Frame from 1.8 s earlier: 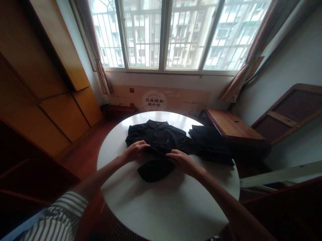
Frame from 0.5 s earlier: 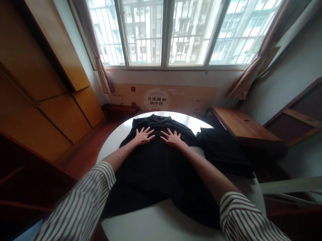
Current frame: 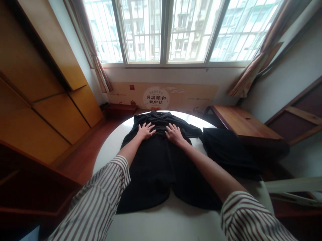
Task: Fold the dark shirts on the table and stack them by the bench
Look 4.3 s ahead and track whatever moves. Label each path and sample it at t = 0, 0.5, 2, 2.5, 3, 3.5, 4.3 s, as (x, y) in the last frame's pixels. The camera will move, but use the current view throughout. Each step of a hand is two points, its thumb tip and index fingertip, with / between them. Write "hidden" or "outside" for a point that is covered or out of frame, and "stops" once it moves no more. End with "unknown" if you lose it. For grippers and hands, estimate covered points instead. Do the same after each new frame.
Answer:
black polo shirt: (158, 154) (158, 158) (160, 160) (163, 161) (164, 162) (162, 160) (159, 161)
left hand: (156, 131)/(154, 125) (153, 174)/(152, 172) (126, 126)/(121, 121) (141, 126)/(136, 121) (142, 125)/(138, 120) (152, 129)/(149, 124) (153, 129)/(149, 124)
right hand: (165, 134)/(165, 128) (200, 214)/(195, 201) (130, 185)/(128, 167) (129, 190)/(127, 169) outside/(99, 233) outside (178, 119)/(181, 118)

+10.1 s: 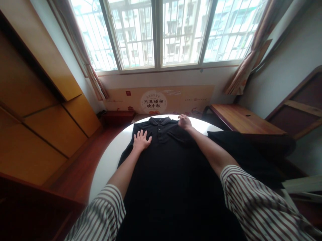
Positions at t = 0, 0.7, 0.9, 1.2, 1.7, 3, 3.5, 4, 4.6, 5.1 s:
black polo shirt: (164, 167) (163, 169) (162, 170) (164, 172) (164, 172) (167, 181) (165, 158) (164, 151) (164, 150) (162, 147)
right hand: (180, 122)/(178, 119) (167, 126)/(169, 123) (167, 125)/(170, 122) (168, 134)/(168, 130) outside/(239, 231) unknown

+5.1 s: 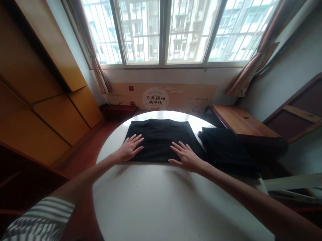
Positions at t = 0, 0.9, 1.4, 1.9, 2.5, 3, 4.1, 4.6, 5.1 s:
black polo shirt: (160, 140) (161, 141) (160, 150) (161, 181) (156, 171) (155, 171) (193, 178) (185, 178) (186, 179)
left hand: (141, 148)/(143, 138) (120, 153)/(131, 148) (105, 150)/(113, 143) (102, 117)/(109, 111) (134, 149)/(133, 142) (121, 165)/(124, 156) (229, 223)/(241, 215) (164, 137)/(166, 135) (162, 136)/(161, 136)
right hand: (171, 160)/(170, 146) (199, 157)/(189, 154) (221, 154)/(213, 155) (228, 113)/(219, 117) (165, 149)/(165, 141) (163, 168)/(161, 157) (191, 144)/(187, 147) (190, 166)/(192, 152) (203, 180)/(204, 168)

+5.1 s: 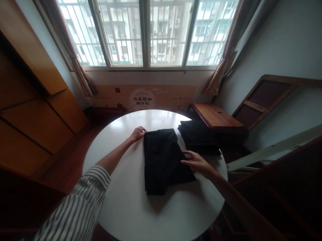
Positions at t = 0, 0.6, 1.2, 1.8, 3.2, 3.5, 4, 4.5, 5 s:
left hand: (148, 131)/(147, 132) (145, 129)/(144, 130) (148, 130)/(147, 132) (153, 131)/(153, 129) (173, 136)/(174, 132) (172, 133)/(173, 129) (176, 195)/(178, 175) (151, 156)/(143, 142) (153, 153)/(148, 137)
right hand: (180, 161)/(182, 153) (185, 168)/(183, 164) (184, 159)/(187, 163) (140, 209)/(132, 181) (169, 170)/(164, 159) (180, 188)/(174, 169) (176, 156)/(176, 147) (168, 150)/(170, 146) (173, 147)/(177, 138)

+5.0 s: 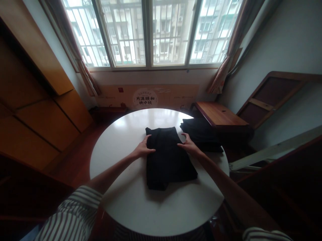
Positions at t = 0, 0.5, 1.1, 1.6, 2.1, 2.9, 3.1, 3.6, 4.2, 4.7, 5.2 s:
black polo shirt: (166, 157) (164, 160) (165, 147) (164, 147) (159, 125) (154, 152) (154, 154) (154, 154) (152, 145) (153, 139) (153, 136)
left hand: (156, 150)/(151, 135) (148, 154)/(145, 136) (153, 143)/(147, 133) (150, 136)/(144, 133) (145, 126)/(142, 120) (135, 169)/(136, 159) (125, 169)/(135, 161) (132, 176)/(143, 174) (139, 149)/(139, 150) (140, 131)/(141, 134) (141, 128)/(140, 132)
right hand: (175, 144)/(179, 135) (184, 147)/(183, 132) (172, 139)/(175, 130) (172, 136)/(173, 130) (171, 127)/(171, 118) (172, 161)/(171, 151) (176, 167)/(171, 161) (183, 170)/(164, 167) (169, 168)/(165, 150) (167, 129)/(167, 136) (161, 128)/(162, 127)

